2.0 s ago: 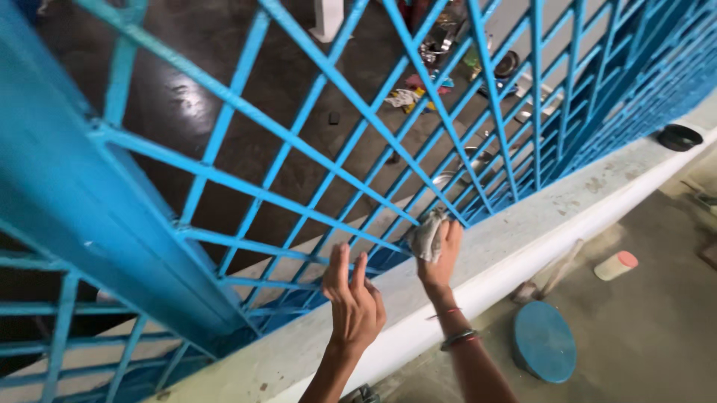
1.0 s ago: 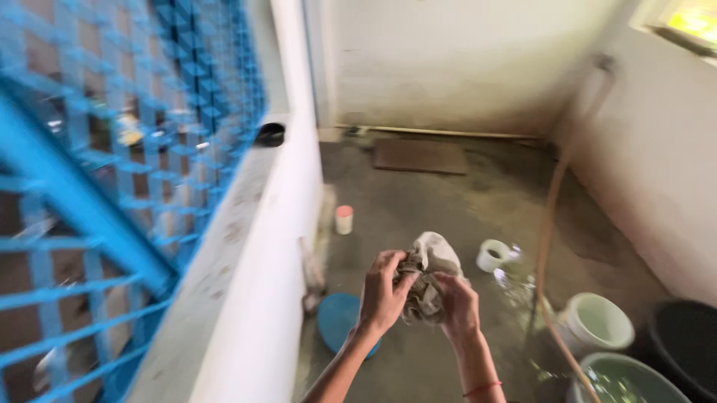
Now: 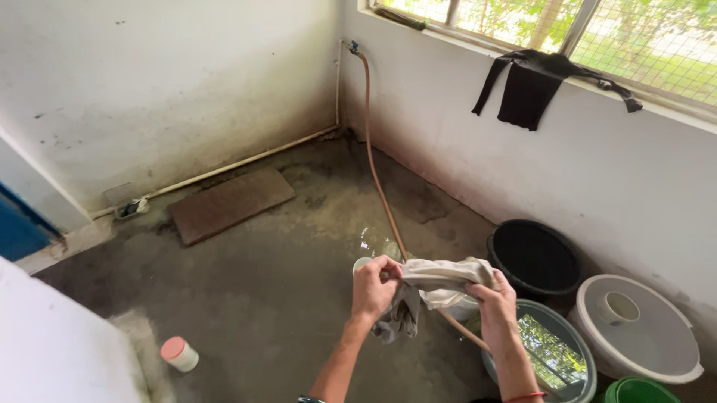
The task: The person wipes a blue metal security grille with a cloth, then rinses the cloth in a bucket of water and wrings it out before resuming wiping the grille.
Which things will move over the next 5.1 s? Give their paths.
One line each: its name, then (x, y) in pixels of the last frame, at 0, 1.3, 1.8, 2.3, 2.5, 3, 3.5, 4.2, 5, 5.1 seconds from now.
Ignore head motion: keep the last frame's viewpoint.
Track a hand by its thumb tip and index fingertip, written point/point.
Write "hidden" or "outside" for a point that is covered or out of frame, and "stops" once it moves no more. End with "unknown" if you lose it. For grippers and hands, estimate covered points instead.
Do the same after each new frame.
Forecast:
grey cleaning cloth: (426, 289) (370, 248) (363, 249) (340, 254) (329, 237) (361, 253) (450, 271) (444, 282) (421, 255) (413, 247)
small white plastic pail: (362, 268) (362, 268) (368, 310) (370, 314) (360, 298) (413, 258) (500, 303) (485, 330) (472, 266) (453, 267)
left hand: (395, 279)/(398, 274) (360, 237)/(365, 228) (350, 247)/(352, 242) (317, 248)/(319, 243) (320, 241)/(319, 234) (363, 246)/(365, 240) (451, 260)/(455, 254) (441, 275)/(445, 267) (414, 242)/(418, 234) (407, 238)/(410, 230)
right hand: (468, 284)/(472, 265) (387, 237)/(385, 233) (375, 310)/(375, 289) (387, 290)/(389, 292) (384, 279)/(379, 283) (411, 261)/(417, 259) (491, 291)/(500, 287) (464, 312)/(469, 311) (461, 281)/(471, 282) (446, 282)/(455, 282)

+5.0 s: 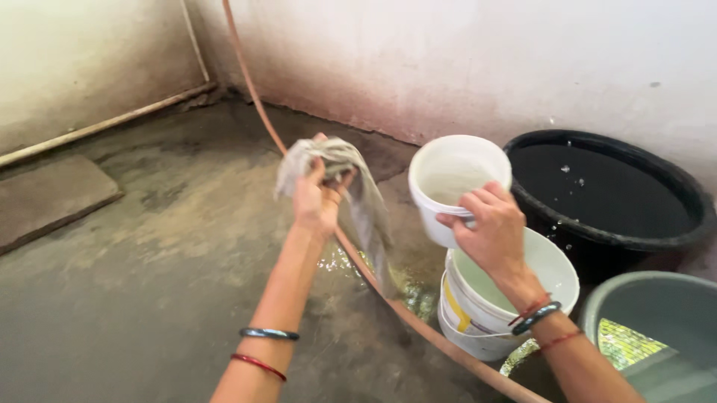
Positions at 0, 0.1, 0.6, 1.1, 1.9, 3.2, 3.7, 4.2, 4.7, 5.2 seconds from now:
grey cleaning cloth: (342, 185) (313, 166) (297, 198) (352, 285) (362, 301) (372, 304) (361, 281) (368, 301) (369, 293) (350, 254)
small white plastic pail: (457, 190) (417, 202) (353, 314) (355, 307) stops
left hand: (316, 156)/(323, 138) (289, 143)/(297, 124) (250, 149)/(273, 130) (338, 271)/(341, 264) (354, 326)/(355, 318) (371, 325)/(373, 323) (369, 280)/(373, 262) (366, 289)/(367, 281) (369, 313)/(368, 313) (363, 295)/(372, 276)
right hand: (440, 221)/(462, 218) (403, 232)/(426, 225) (340, 349)/(352, 326) (372, 289)/(368, 277) (368, 334)/(366, 320) (376, 330)/(375, 320) (371, 259)/(374, 253) (374, 304)/(377, 287) (371, 315)/(375, 309) (358, 229)/(357, 229)

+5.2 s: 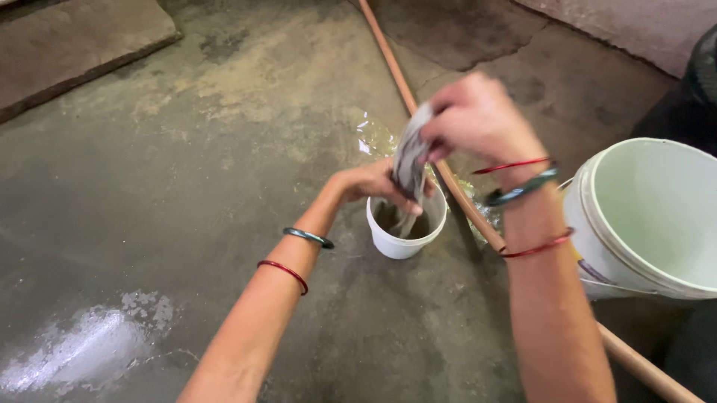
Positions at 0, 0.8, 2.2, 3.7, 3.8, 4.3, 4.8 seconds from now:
grey cleaning cloth: (410, 166) (404, 223) (408, 196) (433, 178) (433, 180) (341, 164) (261, 135)
small white plastic pail: (404, 222) (404, 222) (404, 222) (404, 222) (404, 222) (399, 206) (335, 148)
left hand: (415, 216)/(427, 195) (396, 251)/(399, 251) (416, 238)/(395, 219) (420, 174)/(426, 144) (416, 173)/(428, 141) (363, 171)/(356, 180) (284, 125)/(281, 113)
right hand: (431, 135)/(428, 135) (407, 251)/(410, 245) (412, 193)/(398, 180) (440, 184)/(444, 181) (438, 186)/(441, 179) (406, 214)/(410, 213) (389, 149)/(367, 150)

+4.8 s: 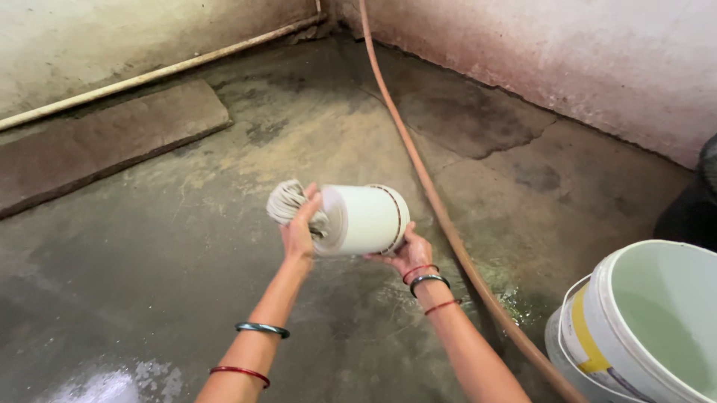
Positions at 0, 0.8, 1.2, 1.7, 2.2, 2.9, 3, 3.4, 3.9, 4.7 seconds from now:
grey cleaning cloth: (294, 206) (556, 232) (556, 253) (506, 251) (512, 245) (446, 292) (431, 311) (422, 314) (470, 279) (439, 309)
small white plastic pail: (361, 219) (696, 275) (618, 329) (608, 334) (698, 317) (477, 330) (456, 332) (446, 340) (467, 353) (467, 353)
left hand: (316, 199)/(313, 186) (591, 253)/(597, 240) (588, 269)/(592, 262) (536, 261)/(537, 261) (533, 267)/(522, 255) (434, 291)/(449, 281) (423, 322)/(438, 313) (429, 343)/(428, 334) (463, 267)/(465, 252) (440, 295)/(428, 294)
right hand: (412, 222)/(390, 221) outside (635, 303)/(645, 308) (612, 311)/(635, 318) (638, 304)/(666, 294) (463, 335)/(471, 315) (452, 351)/(458, 331) (462, 384)/(457, 366) (459, 302)/(476, 267) (442, 352)/(449, 333)

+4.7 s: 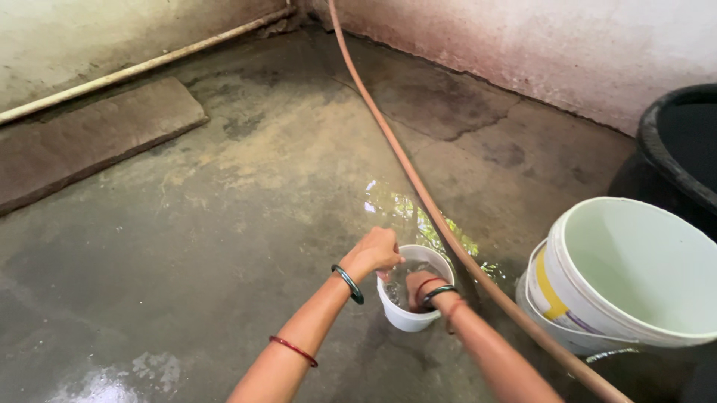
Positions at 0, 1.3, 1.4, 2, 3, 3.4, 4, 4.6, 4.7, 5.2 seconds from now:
grey cleaning cloth: (406, 275) (411, 269) (410, 241) (413, 226) (405, 252) (411, 253) (420, 241) (416, 242) (415, 241) (404, 212)
left hand: (403, 260)/(393, 261) (394, 266)/(407, 238) (403, 272)/(411, 251) (401, 216)/(421, 196) (400, 267)/(392, 256) (400, 246)/(399, 239) (434, 279)/(410, 260) (406, 245)/(403, 243) (403, 242)/(403, 238) (412, 252)/(397, 246)
right hand: (413, 315)/(419, 298) (414, 256)/(413, 251) (426, 234)/(427, 221) (407, 241)/(412, 208) (407, 254)/(409, 239) (406, 270)/(409, 234) (424, 236)/(426, 228) (420, 247)/(420, 239) (420, 248)/(419, 240) (423, 239)/(403, 210)

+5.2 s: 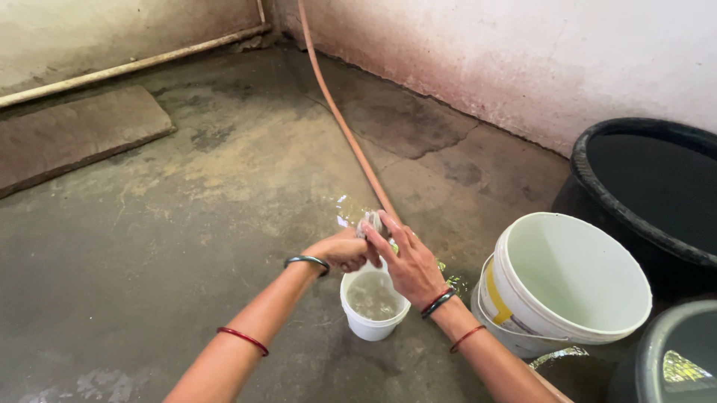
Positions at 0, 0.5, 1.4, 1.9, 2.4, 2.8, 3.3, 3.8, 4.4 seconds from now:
grey cleaning cloth: (371, 227) (387, 262) (354, 209) (278, 60) hidden hidden hidden hidden hidden
left hand: (379, 266)/(365, 260) (383, 274)/(377, 271) (360, 226)/(338, 209) (292, 91)/(251, 33) unknown
right hand: (388, 254)/(369, 226) (393, 252)/(397, 252) (364, 232)/(390, 189) (268, 71)/(301, 44) unknown

